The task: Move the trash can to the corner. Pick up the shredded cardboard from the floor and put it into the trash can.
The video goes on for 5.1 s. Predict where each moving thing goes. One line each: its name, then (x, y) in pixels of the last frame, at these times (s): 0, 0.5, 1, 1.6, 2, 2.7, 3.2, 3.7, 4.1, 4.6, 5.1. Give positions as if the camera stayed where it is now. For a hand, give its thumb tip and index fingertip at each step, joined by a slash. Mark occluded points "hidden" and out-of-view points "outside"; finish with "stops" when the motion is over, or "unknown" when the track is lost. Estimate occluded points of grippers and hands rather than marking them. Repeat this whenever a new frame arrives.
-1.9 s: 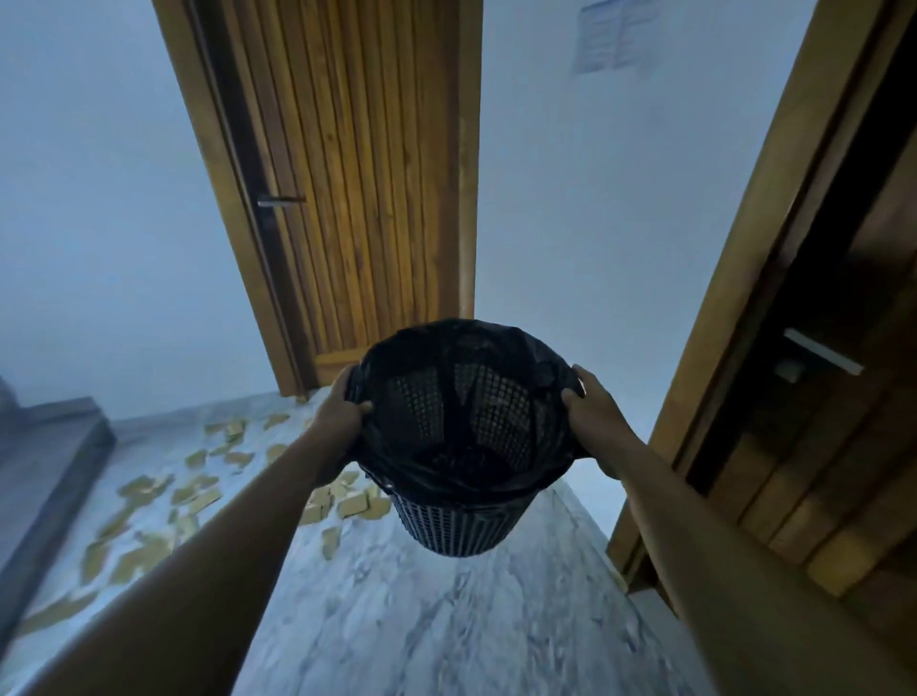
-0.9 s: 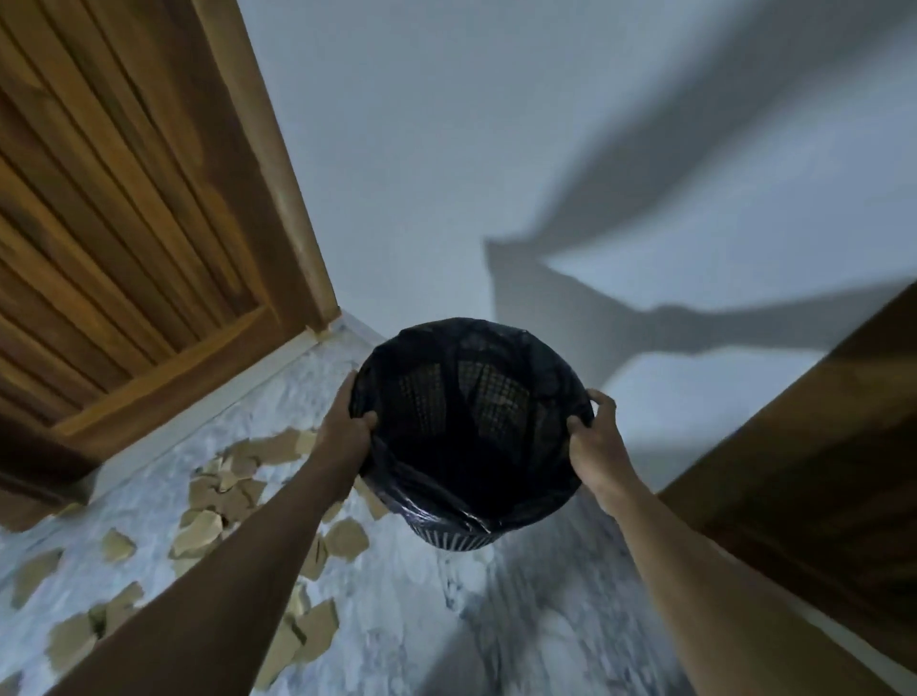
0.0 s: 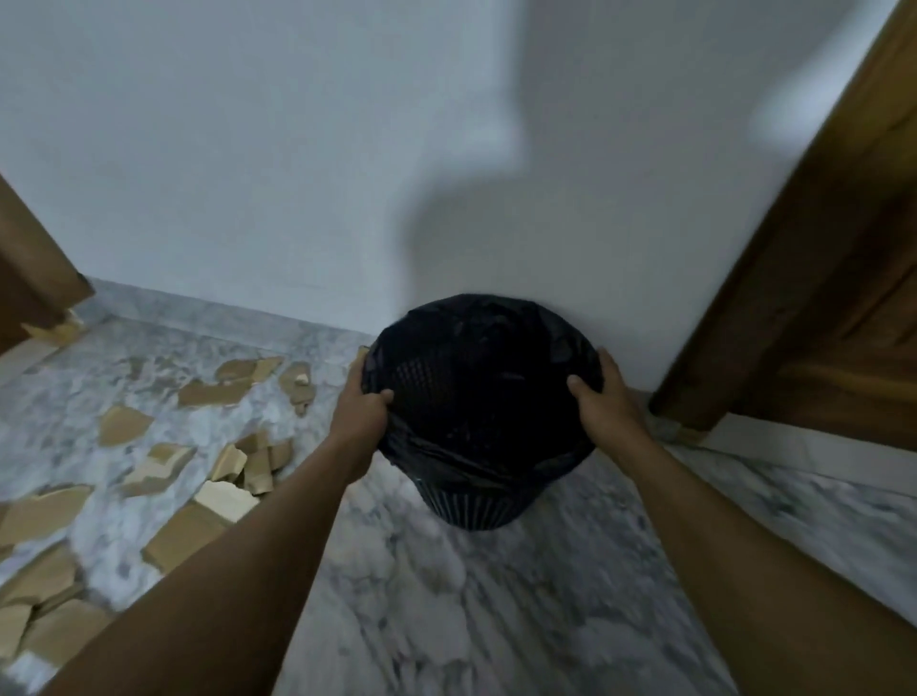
black mesh trash can with liner: (480, 408) (491, 406) (439, 436) stops
bunch of torn cardboard pieces: (218, 485) (218, 485) (218, 485) (218, 485) (218, 485) (199, 485) (171, 492) (184, 512) (193, 536) (215, 608) (226, 632)
left hand: (375, 407)/(367, 355) (354, 361)/(334, 349) (166, 484)/(145, 470) (174, 514)/(146, 510) (174, 496)/(135, 478) (188, 488)/(149, 475) (165, 470)/(110, 455) (188, 505)/(162, 478) (202, 525)/(152, 504) (221, 595)/(161, 589) (237, 587)/(191, 593)
right hand: (569, 371)/(595, 348) (533, 338)/(561, 318) (285, 366)/(303, 338) (275, 386)/(307, 367) (270, 383)/(290, 359) (250, 377)/(281, 364) (185, 495)/(204, 436) (190, 538)/(213, 463) (201, 562)/(232, 474) (230, 584)/(259, 528) (256, 604)/(247, 588)

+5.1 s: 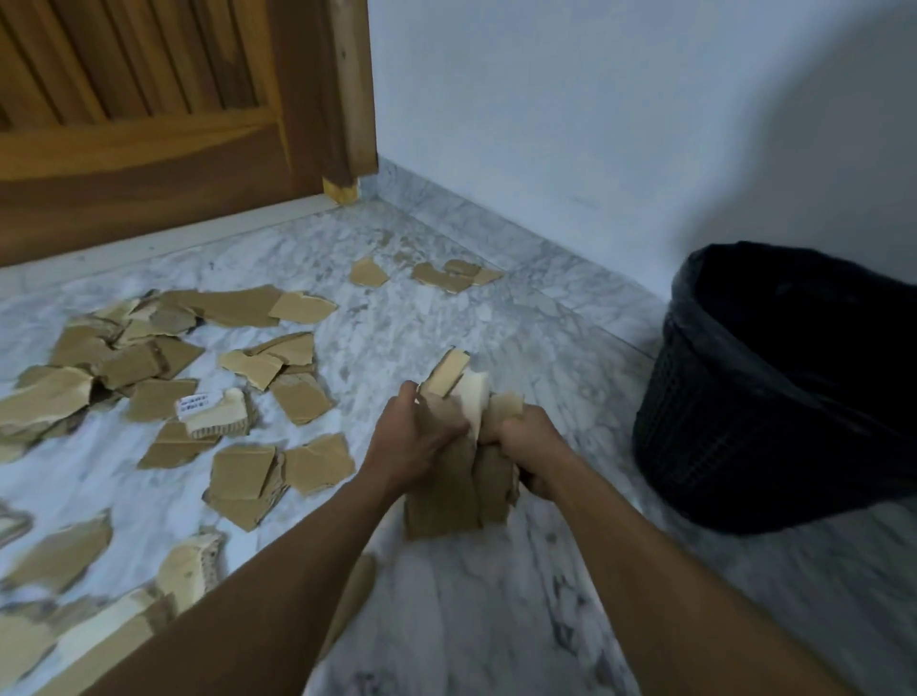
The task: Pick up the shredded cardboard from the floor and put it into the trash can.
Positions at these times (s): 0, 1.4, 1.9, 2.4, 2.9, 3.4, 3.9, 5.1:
bunch of torn cardboard pieces: (236, 344) (236, 344) (236, 344) (274, 331) (282, 336) (286, 353) (268, 349) (177, 406)
left hand: (468, 423)/(428, 408) (652, 231)/(648, 213) (348, 289)/(321, 272) (327, 307)/(299, 283) (310, 301)/(284, 286) (266, 328)/(242, 321) (251, 309)/(242, 290) (136, 409)/(77, 413)
right hand: (479, 446)/(474, 429) (805, 202)/(814, 171) (467, 252)/(493, 250) (429, 265)/(457, 262) (329, 272)/(361, 261) (279, 315)/(304, 287) (270, 310)/(288, 275) (166, 376)/(206, 362)

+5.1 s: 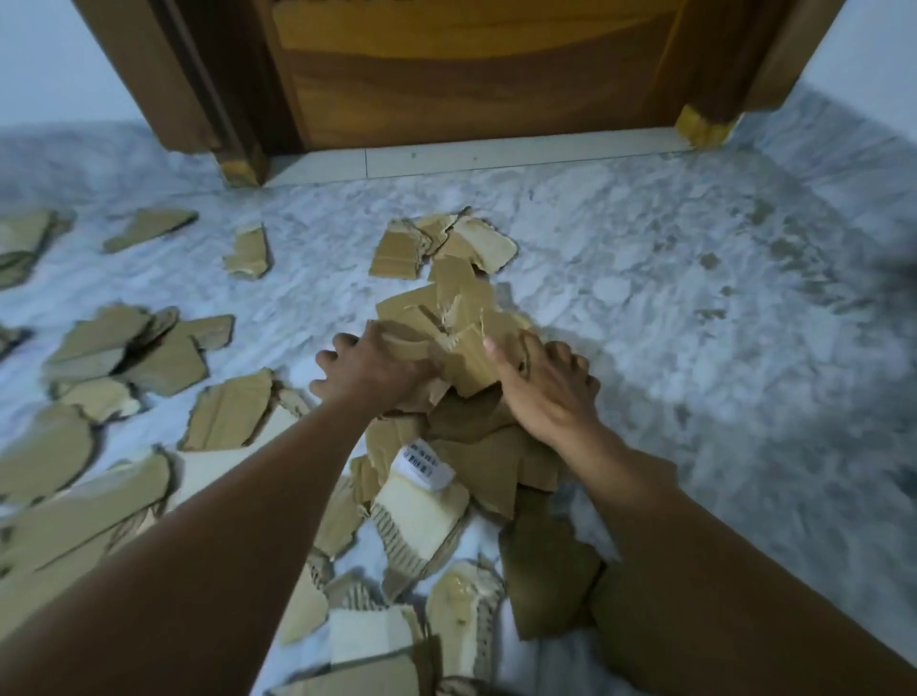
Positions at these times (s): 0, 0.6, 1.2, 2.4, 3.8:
bunch of torn cardboard pieces: (456, 352) (481, 372) outside hidden hidden
bunch of torn cardboard with barcode label: (423, 502) (423, 502) (423, 502) hidden (458, 500)
left hand: (439, 360)/(384, 334) (468, 384)/(453, 369) outside outside (422, 518)/(359, 495)
right hand: (489, 344)/(517, 330) (513, 376)/(529, 361) outside unknown

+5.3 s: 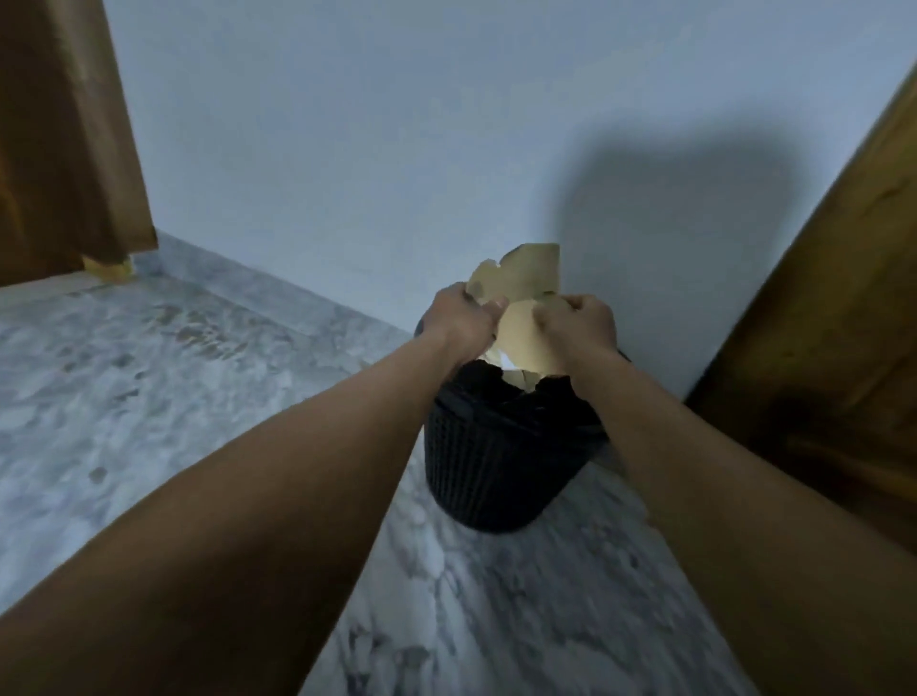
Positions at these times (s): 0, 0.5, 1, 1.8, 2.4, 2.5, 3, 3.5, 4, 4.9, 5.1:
black mesh trash can with liner: (509, 428) (505, 411) (241, 393) (206, 388) stops
bunch of torn cardboard with barcode label: (516, 316) (190, 369) (190, 369) (190, 369) (190, 369) (190, 369) (190, 369) (190, 369) (190, 369) hidden hidden
bunch of large torn cardboard pieces: outside outside outside outside outside outside outside outside outside (45, 380) hidden
left hand: (509, 293)/(488, 296) (415, 370)/(414, 334) (95, 357)/(93, 336) outside unknown
right hand: (543, 301)/(551, 299) (608, 403)/(618, 365) (351, 357)/(338, 346) outside outside outside outside outside outside (62, 232)/(83, 201) outside

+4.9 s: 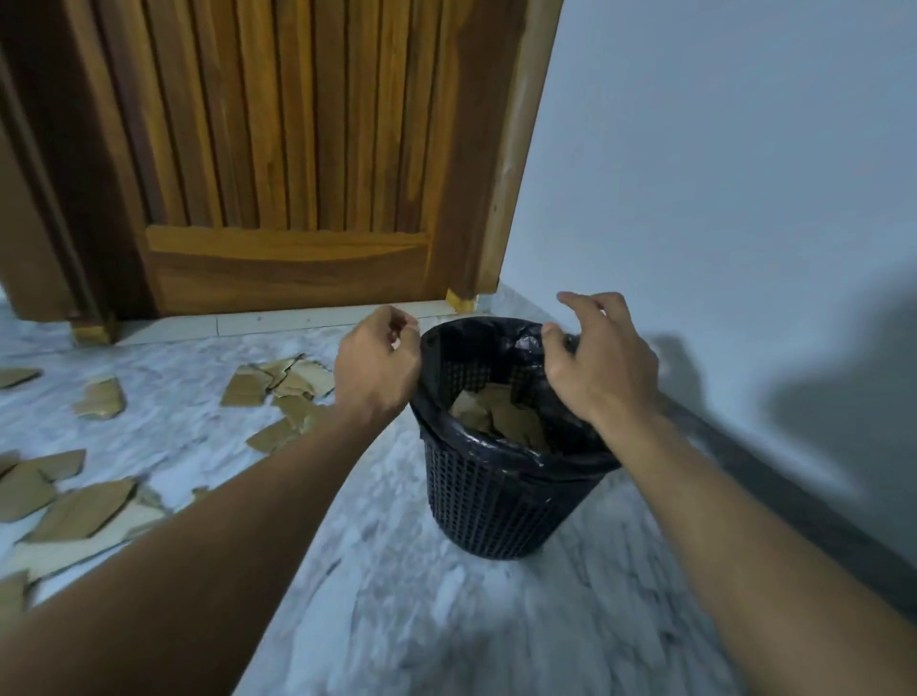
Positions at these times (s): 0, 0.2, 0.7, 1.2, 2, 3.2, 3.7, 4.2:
bunch of torn cardboard pieces: (287, 397) (287, 397) (286, 421) (268, 424) (219, 508) (186, 553) (346, 307) (527, 388)
left hand: (409, 321)/(414, 330) (308, 393)/(313, 389) (202, 506)/(141, 456) (208, 459)/(178, 417) (188, 479)/(144, 451) (128, 564)/(124, 543) (308, 310)/(307, 284) (495, 359)/(475, 335)
right hand: (552, 317)/(559, 292) (416, 342)/(427, 306) (254, 472)/(306, 409) (234, 402)/(267, 364) (234, 452)/(222, 427) (175, 546)/(185, 521) (356, 296)/(361, 266) (575, 342)/(573, 318)

